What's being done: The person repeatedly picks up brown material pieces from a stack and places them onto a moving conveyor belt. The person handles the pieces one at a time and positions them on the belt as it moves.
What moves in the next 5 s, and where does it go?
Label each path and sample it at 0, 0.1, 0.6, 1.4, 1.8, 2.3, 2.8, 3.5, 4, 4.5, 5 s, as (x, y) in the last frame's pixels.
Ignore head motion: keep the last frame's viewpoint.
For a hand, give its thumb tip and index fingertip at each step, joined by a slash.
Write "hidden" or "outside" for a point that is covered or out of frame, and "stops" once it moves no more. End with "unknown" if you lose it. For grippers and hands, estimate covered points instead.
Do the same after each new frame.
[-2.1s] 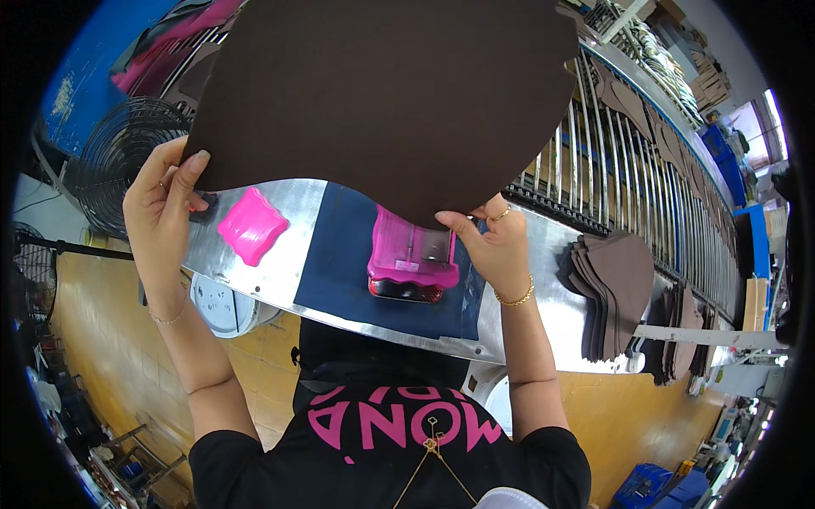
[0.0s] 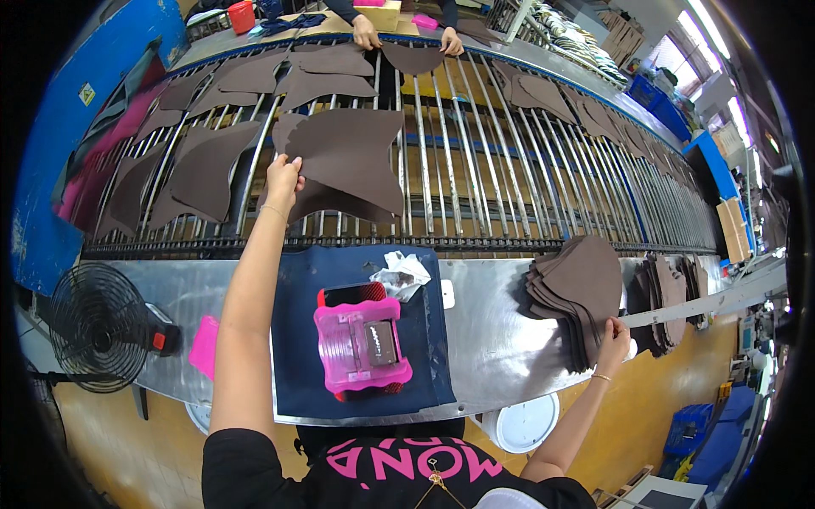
brown scalloped leather piece: (346, 153) (343, 153) (319, 177) stops
brown scalloped leather piece: (588, 280) (588, 280) (595, 281) (470, 197) (294, 207) (394, 278) (557, 330) (469, 159) (447, 180) stops
brown scalloped leather piece: hidden hidden hidden hidden (594, 293) (594, 293) (594, 293) (594, 293) (594, 293) (590, 284) (602, 215)
left hand: (301, 156)/(290, 152) (299, 157)/(289, 154) (278, 154)/(269, 150) (267, 267)/(282, 237) (133, 321)/(130, 296) (253, 333)/(256, 328) (400, 330)/(398, 320) (228, 298)/(227, 279) (226, 307)/(225, 291) (253, 306)/(257, 287) (289, 288)/(282, 257)
right hand: (611, 319)/(612, 319) (607, 324)/(615, 323) (610, 323)/(630, 322) (556, 307)/(551, 288) (378, 325)/(383, 303) (455, 322)/(455, 316) (586, 330)/(587, 322) (525, 184)/(524, 173) (563, 225)/(569, 217) (612, 321)/(621, 324) (651, 272)/(656, 256)

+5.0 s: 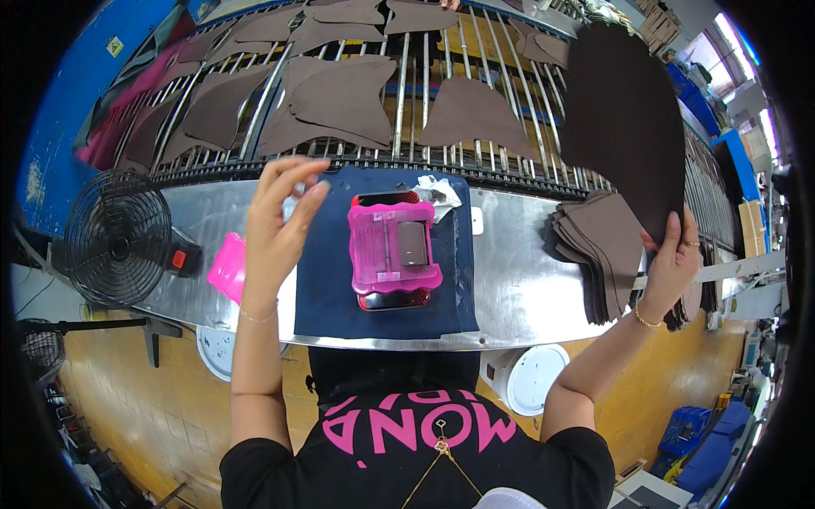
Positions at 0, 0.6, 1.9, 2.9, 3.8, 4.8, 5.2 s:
brown scalloped leather piece: (624, 127) (343, 117) (644, 213) (433, 82) (385, 96) stops
brown scalloped leather piece: (614, 232) (614, 232) (614, 232) (614, 232) (611, 232) (346, 114) (364, 135)
left hand: (321, 185)/(317, 156) (184, 185)/(183, 167) (522, 151)/(509, 144) (259, 206)/(259, 189) (292, 223)/(294, 203) (181, 202)/(184, 191) (211, 224)/(213, 219)
right hand: (672, 214)/(676, 202) (413, 220)/(424, 198) (637, 254)/(637, 259) (467, 113)/(473, 116) (617, 272)/(638, 277) (425, 214)/(430, 189) (433, 234)/(433, 225)

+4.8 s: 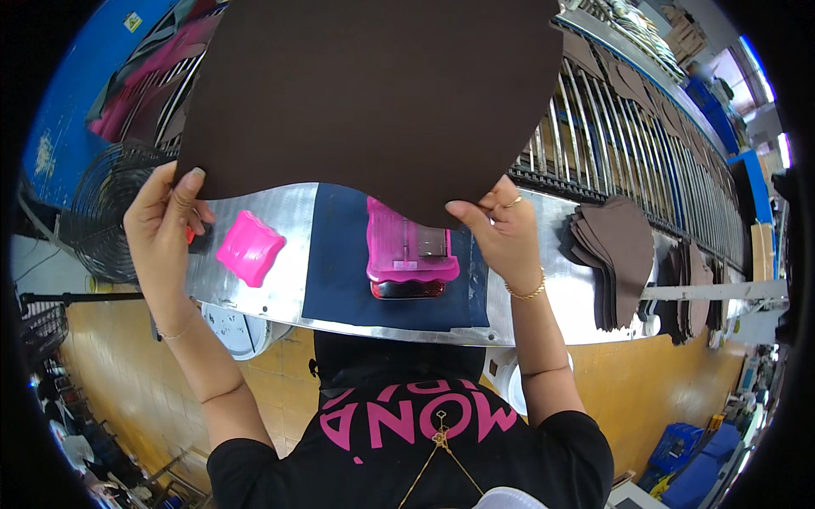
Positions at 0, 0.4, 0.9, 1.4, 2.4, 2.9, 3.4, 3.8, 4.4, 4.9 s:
brown scalloped leather piece: (376, 95) (391, 119) (517, 240) (683, 209) (475, 52) (449, 75) stops
brown scalloped leather piece: (624, 244) (624, 244) (624, 244) (624, 244) (624, 244) (624, 244) (624, 244) (625, 241) (636, 232) (479, 96)
left hand: (197, 176)/(200, 165) (226, 200)/(228, 195) (385, 218)/(383, 210) (544, 117)/(542, 107) (309, 79)/(301, 34) (276, 186)/(260, 158) (322, 193)/(310, 162) (327, 200)/(315, 169) (334, 205)/(324, 171) (316, 158)/(322, 146)
right hand: (449, 205)/(455, 179) (454, 226)/(454, 216) (552, 267)/(552, 261) (658, 252)/(663, 247) (492, 86)/(487, 86) (500, 89)/(494, 100) (629, 279)/(641, 288) (627, 284)/(640, 298) (648, 274)/(659, 270) (544, 195)/(556, 165)

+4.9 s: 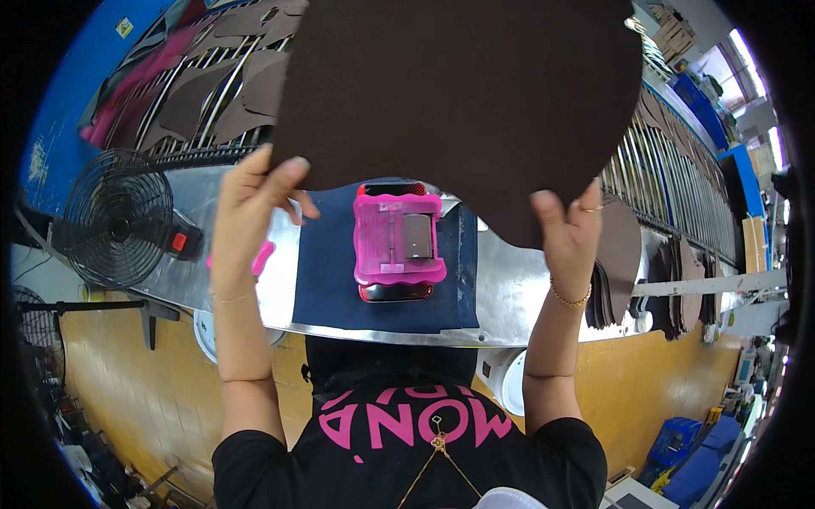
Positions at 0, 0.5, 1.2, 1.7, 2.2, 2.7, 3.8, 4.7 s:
brown scalloped leather piece: (458, 95) (356, 112) (503, 236) (626, 202) (505, 83) (421, 77) stops
brown scalloped leather piece: (619, 248) (619, 248) (619, 248) (619, 248) (619, 248) (619, 248) (616, 231) (545, 92)
left hand: (298, 163)/(304, 151) (186, 186)/(188, 181) (358, 216)/(356, 208) (511, 240)/(522, 206) (438, 75)/(438, 71) (376, 98)/(375, 86) (306, 123)/(296, 108) (386, 140)/(387, 130)
right hand: (528, 194)/(540, 163) (420, 217)/(422, 203) (532, 261)/(531, 251) (665, 284)/(668, 275) (661, 262)/(659, 257) (629, 282)/(626, 282) (618, 281)/(637, 288) (647, 211)/(632, 188)

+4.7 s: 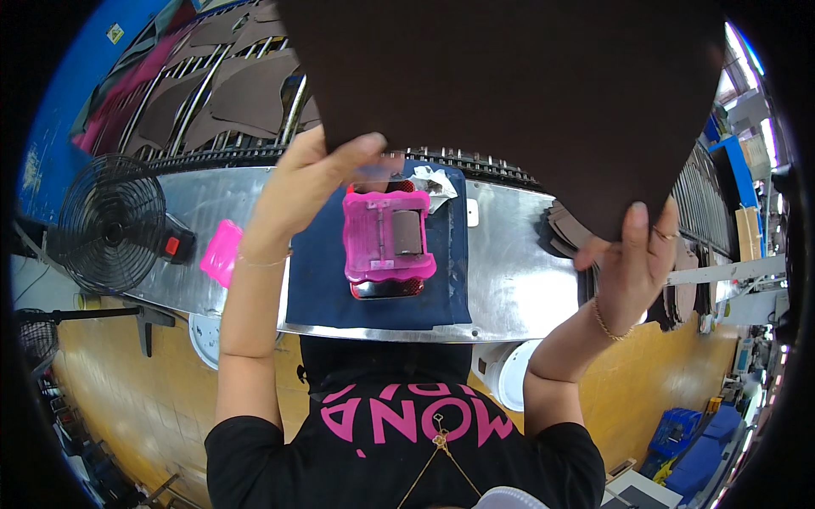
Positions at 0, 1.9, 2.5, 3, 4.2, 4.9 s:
brown scalloped leather piece: (522, 83) (577, 114) (496, 115) stops
brown scalloped leather piece: hidden (607, 225) (607, 225) (600, 226) (391, 90) (418, 166)
left hand: (365, 137)/(367, 128) (423, 180)/(417, 150) (258, 215)/(249, 196) (303, 203)/(297, 184) (235, 174)/(249, 166) (270, 224)/(269, 220)
right hand: (631, 196)/(614, 174) (617, 194)/(618, 184) (561, 136)/(567, 132) (603, 281)/(619, 287) (488, 178)/(489, 162) (468, 232)/(470, 224)

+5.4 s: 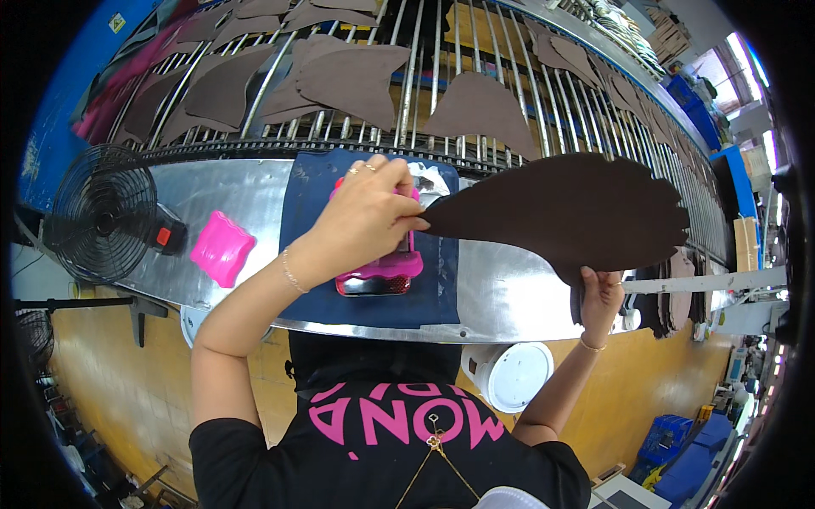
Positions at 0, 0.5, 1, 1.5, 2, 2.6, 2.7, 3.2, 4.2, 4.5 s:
brown scalloped leather piece: (579, 210) (571, 110) (470, 77) (455, 82) stops
brown scalloped leather piece: (598, 236) (598, 236) (598, 236) (598, 236) (598, 235) (535, 86) (435, 79) (338, 110) (623, 202) (611, 144)
left hand: (419, 225)/(413, 214) (410, 77)/(404, 58) (223, 189)/(214, 173) (256, 191)/(247, 171) (286, 189)/(275, 166) (323, 166)/(316, 133) (288, 165)/(292, 140) (181, 196)/(185, 194) (499, 179)/(493, 177) (583, 53)/(573, 47)
right hand: (581, 266)/(587, 264) (583, 173)/(591, 159) (479, 119)/(497, 113) (588, 198)/(591, 195) (608, 282)/(626, 286) (592, 189)/(595, 180) (531, 177)/(537, 165) (397, 211)/(404, 197) (615, 279)/(625, 271) (638, 226)/(643, 227)

